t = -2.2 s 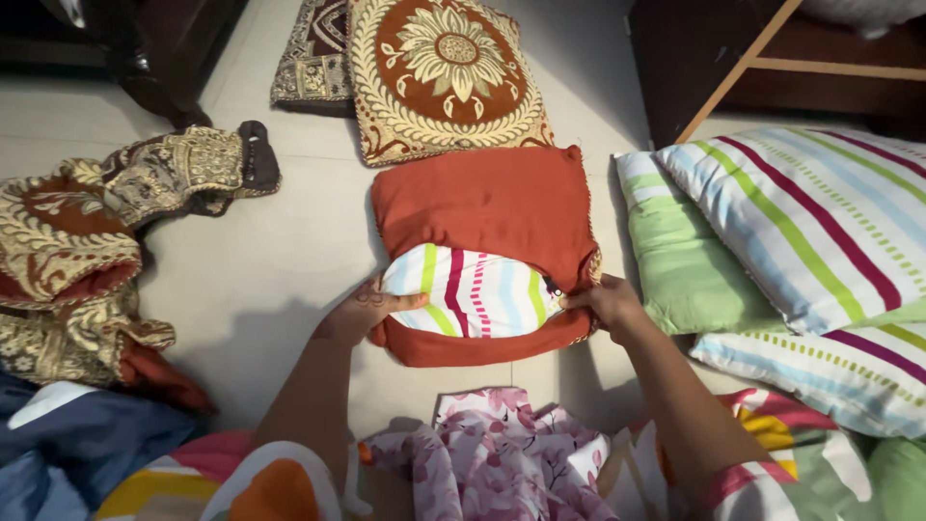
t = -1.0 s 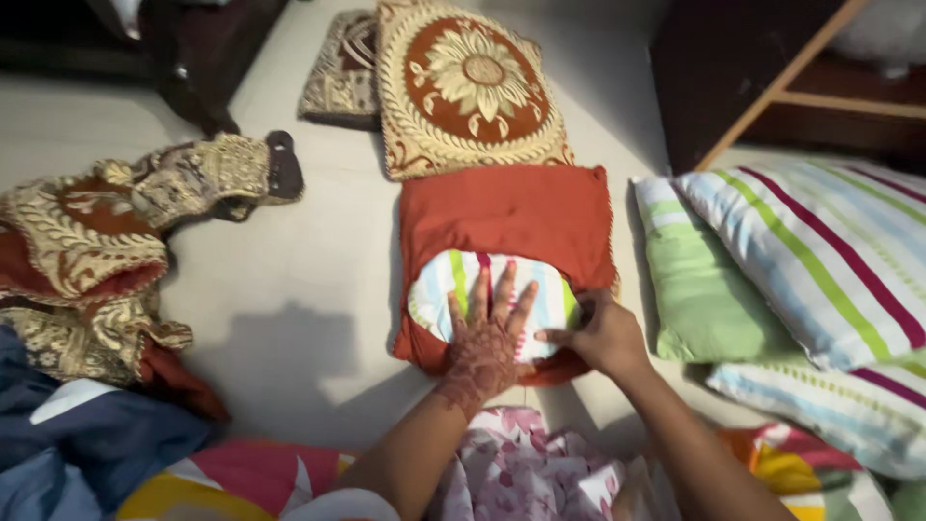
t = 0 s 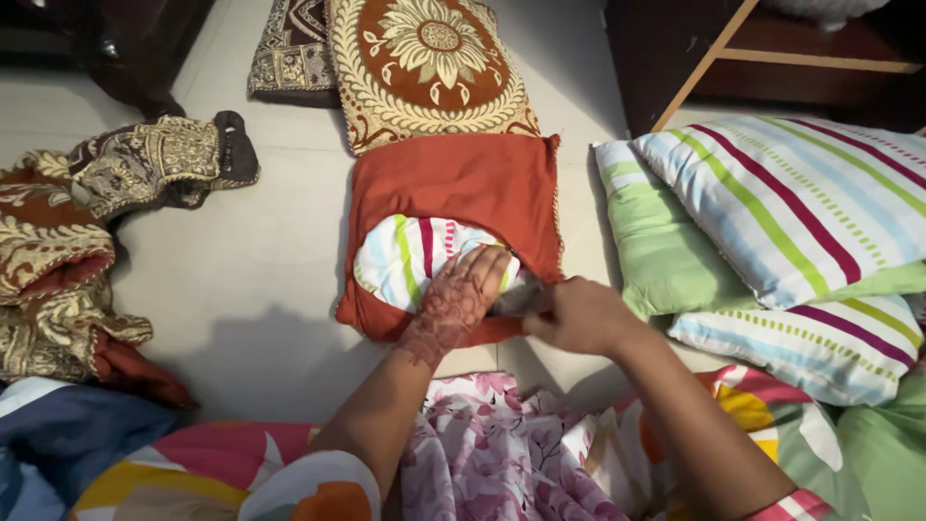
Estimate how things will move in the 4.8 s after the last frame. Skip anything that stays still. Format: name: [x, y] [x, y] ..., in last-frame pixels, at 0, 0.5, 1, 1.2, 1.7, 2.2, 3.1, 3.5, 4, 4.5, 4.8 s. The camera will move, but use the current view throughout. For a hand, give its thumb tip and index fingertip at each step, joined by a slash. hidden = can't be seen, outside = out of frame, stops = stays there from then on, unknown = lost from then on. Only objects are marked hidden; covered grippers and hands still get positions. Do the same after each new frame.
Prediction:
rust and gold sunflower cushion with striped insert: [453, 236] [459, 233] [465, 233] [460, 233] [457, 236] [443, 245] [445, 248] [457, 256] [445, 236] stops
left hand: [492, 288]/[504, 253] [503, 281]/[496, 253] [522, 307]/[529, 268] [522, 316]/[528, 280] [503, 288]/[499, 260] [503, 312]/[518, 292] [505, 321]/[514, 287] [450, 364]/[436, 335] [373, 278]/[353, 271] [442, 329]/[407, 260] [410, 293]/[368, 245]
right hand: [533, 326]/[541, 321] [522, 302]/[562, 278] [526, 311]/[534, 300] [526, 336]/[531, 320] [536, 318]/[534, 301] [533, 291]/[541, 267] [561, 302]/[558, 251] [556, 319]/[567, 260] [488, 280]/[491, 261] [452, 227]/[431, 212] [496, 310]/[487, 308]

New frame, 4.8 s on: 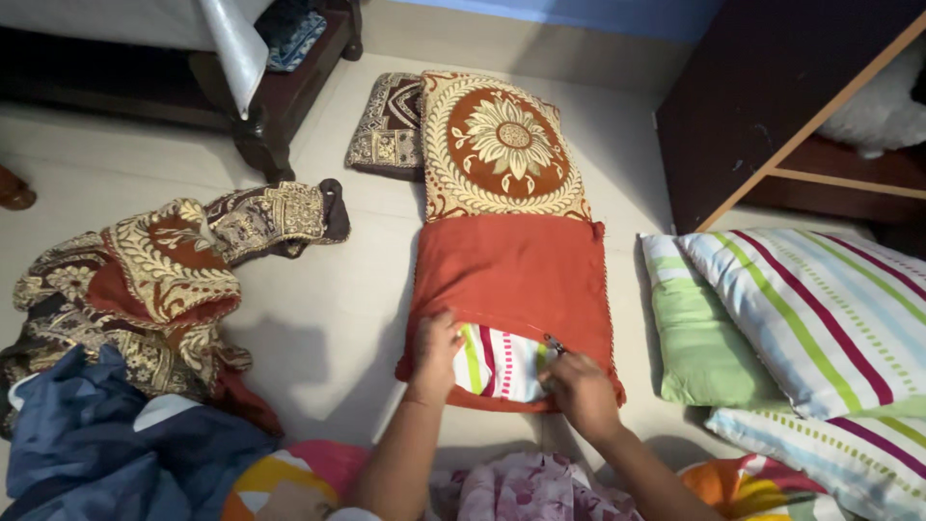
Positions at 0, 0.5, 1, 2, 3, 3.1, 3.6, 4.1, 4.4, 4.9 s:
rust and gold sunflower cushion with striped insert: [509, 307] [513, 316] [515, 272] [516, 344] [520, 347] [519, 344] [523, 352] [523, 347] [522, 351] [536, 323]
left hand: [477, 353]/[445, 307] [472, 413]/[471, 368] [293, 271]/[311, 262] [515, 350]/[471, 299] [488, 339]/[470, 294] [488, 339]/[469, 293] [493, 340]/[461, 297] [439, 311]/[389, 322] [465, 370]/[468, 365] [557, 366]/[539, 317]
right hand: [557, 379]/[549, 376] [569, 421]/[556, 377] [604, 280]/[602, 276] [585, 352]/[619, 327] [590, 307]/[620, 295] [591, 290]/[620, 292] [507, 303]/[525, 269] [583, 320]/[606, 289] [597, 396]/[606, 373] [549, 372]/[558, 331]

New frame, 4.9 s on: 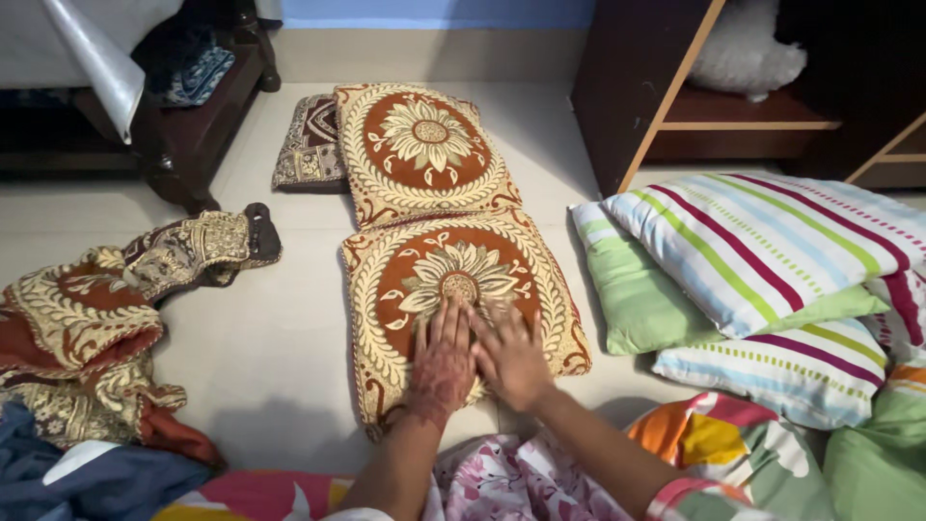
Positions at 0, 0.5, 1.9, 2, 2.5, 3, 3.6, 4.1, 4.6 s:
rust and gold sunflower cushion with striped insert: [459, 301] [466, 299] [487, 349] [483, 347] [481, 352] [469, 210] [474, 293] [457, 292] [465, 250]
left hand: [484, 339]/[459, 295] [446, 336]/[383, 307] [467, 335]/[433, 296] [462, 334]/[423, 294] [409, 333]/[389, 333] [373, 276]/[353, 239] [387, 314]/[392, 308] [366, 338]/[352, 344] [314, 288]/[310, 285]
right hand: [480, 348]/[482, 306] [523, 332]/[552, 299] [486, 334]/[493, 298] [491, 330]/[501, 294] [554, 311]/[563, 321] [587, 264]/[591, 236] [603, 280]/[572, 276] [544, 321]/[533, 334] [552, 254]/[543, 257]

